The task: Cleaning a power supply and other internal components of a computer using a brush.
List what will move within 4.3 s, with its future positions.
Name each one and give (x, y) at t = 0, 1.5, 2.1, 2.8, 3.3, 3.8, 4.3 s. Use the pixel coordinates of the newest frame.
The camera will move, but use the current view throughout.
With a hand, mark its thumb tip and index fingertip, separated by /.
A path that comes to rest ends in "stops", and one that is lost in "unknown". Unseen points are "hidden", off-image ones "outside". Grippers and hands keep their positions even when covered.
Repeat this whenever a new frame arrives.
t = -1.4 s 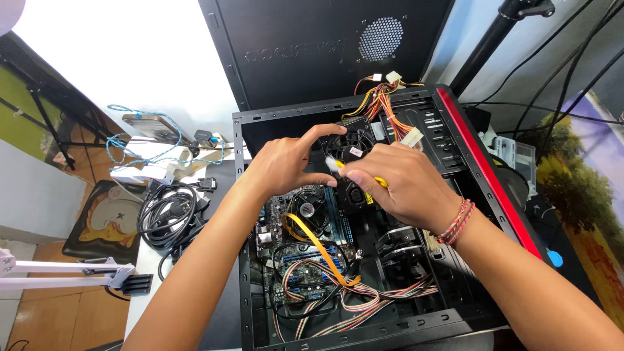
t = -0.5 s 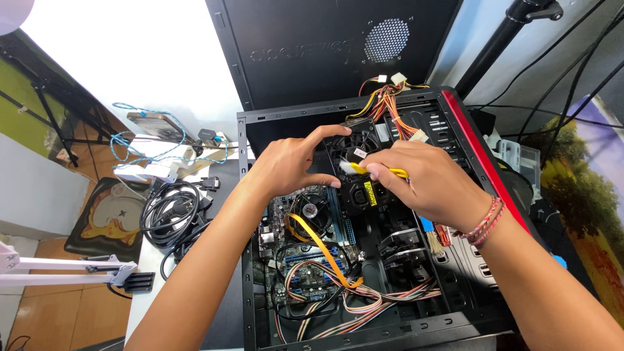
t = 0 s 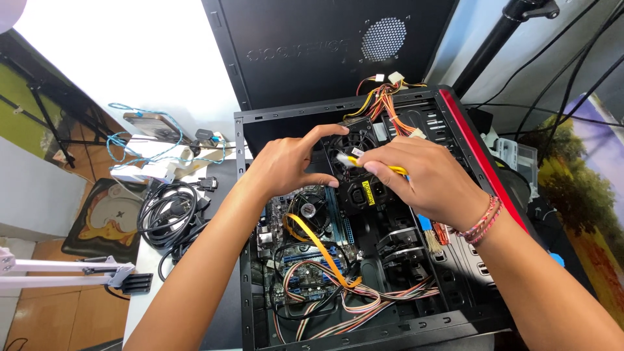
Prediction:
yellow-handled brush: (371, 166) (383, 167) (378, 170) (390, 165) (391, 161) (400, 163) (406, 150)
right hand: (372, 168)/(366, 160) (372, 176)/(374, 170) (369, 181)/(370, 174) (382, 174)/(384, 166) (385, 172)/(389, 165) (391, 171)/(396, 167) (397, 157)/(398, 149)

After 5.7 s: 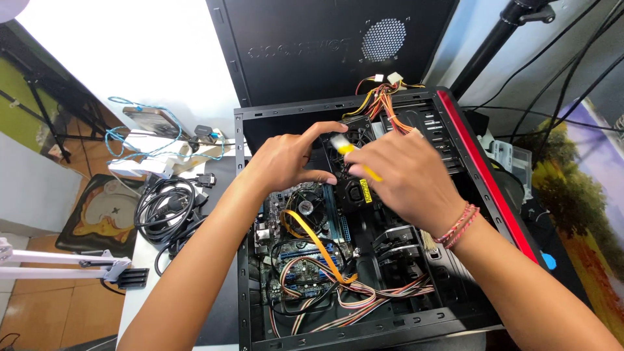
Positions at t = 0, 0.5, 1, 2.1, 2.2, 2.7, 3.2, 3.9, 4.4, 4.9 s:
yellow-handled brush: (357, 159) (368, 173) (392, 161) (444, 185) stops
red toothbrush: (452, 213) (452, 213) (452, 213) (452, 213) (452, 213) (456, 204) (406, 120) (372, 164) (382, 169) (391, 175)
left hand: (337, 188)/(340, 124) (336, 186)/(339, 124) (337, 186)/(339, 124) (336, 185)/(345, 131) (336, 185)/(345, 132) (336, 184)/(345, 131) (336, 185)/(352, 134) (337, 185)/(350, 131) stops
right hand: (352, 174)/(352, 157) (361, 180)/(363, 177) (382, 164)/(382, 163) (427, 131)/(442, 138) (421, 151)/(448, 159) (422, 167)/(435, 174) (407, 145)/(401, 151) (377, 182)/(387, 173) (377, 183)/(392, 173) (379, 176)/(395, 168)

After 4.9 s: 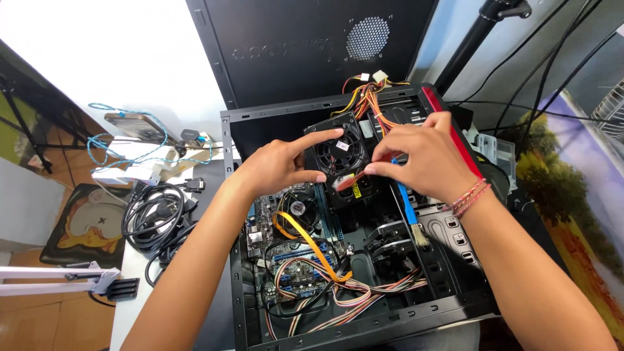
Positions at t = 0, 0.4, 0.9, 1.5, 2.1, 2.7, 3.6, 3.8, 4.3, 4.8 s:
red toothbrush: (372, 170) (376, 170) (374, 183) (370, 175) (360, 179) (372, 177) (369, 166) (363, 174) (355, 174) (357, 166)
right hand: (367, 174)/(382, 166) (371, 169)/(386, 160) (365, 183)/(378, 171) (374, 176)/(387, 167) (379, 177)/(392, 167) (381, 178)/(392, 170) (371, 166)/(389, 157) (362, 177)/(378, 166) (360, 178)/(378, 168) (357, 166)/(377, 161)

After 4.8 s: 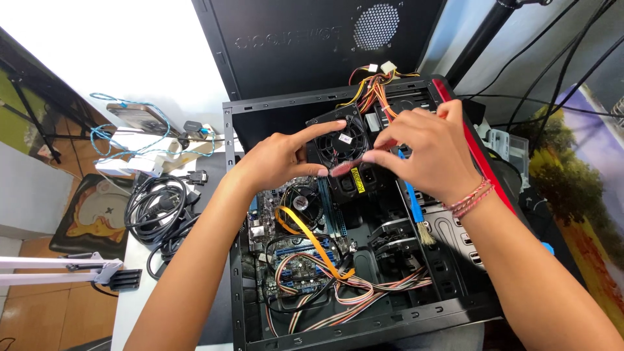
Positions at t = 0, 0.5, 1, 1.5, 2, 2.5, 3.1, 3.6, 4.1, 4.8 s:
red toothbrush: (371, 156) (374, 162) (378, 160) (383, 164) (391, 156) (396, 157) (403, 153) (401, 156) stops
right hand: (366, 159)/(386, 155) (369, 170)/(386, 159) (373, 165)/(394, 155) (378, 172)/(398, 160) (388, 162)/(407, 151) (388, 163)/(407, 151) (398, 157)/(420, 147) (397, 162)/(425, 152) (395, 167)/(417, 156) (396, 166)/(417, 156)

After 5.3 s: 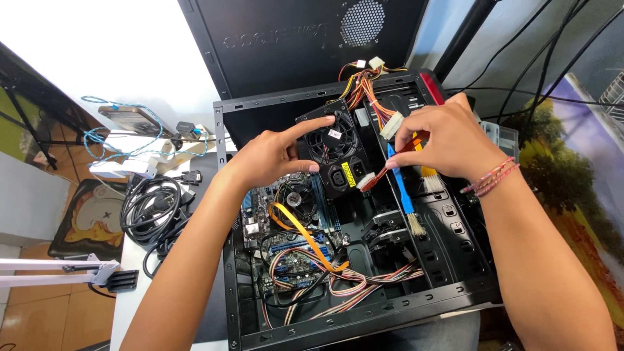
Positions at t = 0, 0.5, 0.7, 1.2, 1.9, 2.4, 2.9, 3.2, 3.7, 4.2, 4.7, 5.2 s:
red toothbrush: (393, 161) (390, 154) (382, 142) (388, 137) (390, 160) (401, 138) (402, 137) (386, 165) (378, 159) (375, 149) (358, 176) (378, 165)
right hand: (390, 170)/(406, 156) (386, 160)/(405, 148) (379, 144)/(401, 136) (388, 142)/(406, 132) (389, 167)/(404, 153) (401, 140)/(419, 129) (400, 139)/(417, 128) (382, 174)/(401, 160) (373, 162)/(394, 152) (370, 153)/(392, 141) (352, 181)/(371, 168) (376, 170)/(393, 156)

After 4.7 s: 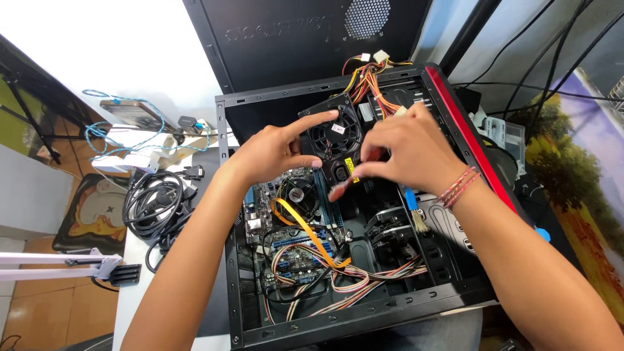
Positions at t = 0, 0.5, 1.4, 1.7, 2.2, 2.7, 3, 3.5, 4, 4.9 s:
red toothbrush: (361, 174) (381, 163) (425, 104) (418, 128) (413, 125) hidden hidden hidden hidden hidden
blue-handled brush: (409, 196) (409, 196) (409, 196) (409, 196) (409, 196) (403, 172) (389, 149) (385, 164) (381, 160) (391, 162)
right hand: (355, 179)/(373, 165) (379, 167)/(396, 153) (429, 108)/(434, 113) (419, 133)/(426, 130) (409, 136)/(429, 140) (397, 180)/(416, 175) (373, 155)/(377, 146) (376, 170)/(373, 164) (371, 164)/(368, 160) (378, 167)/(373, 165)

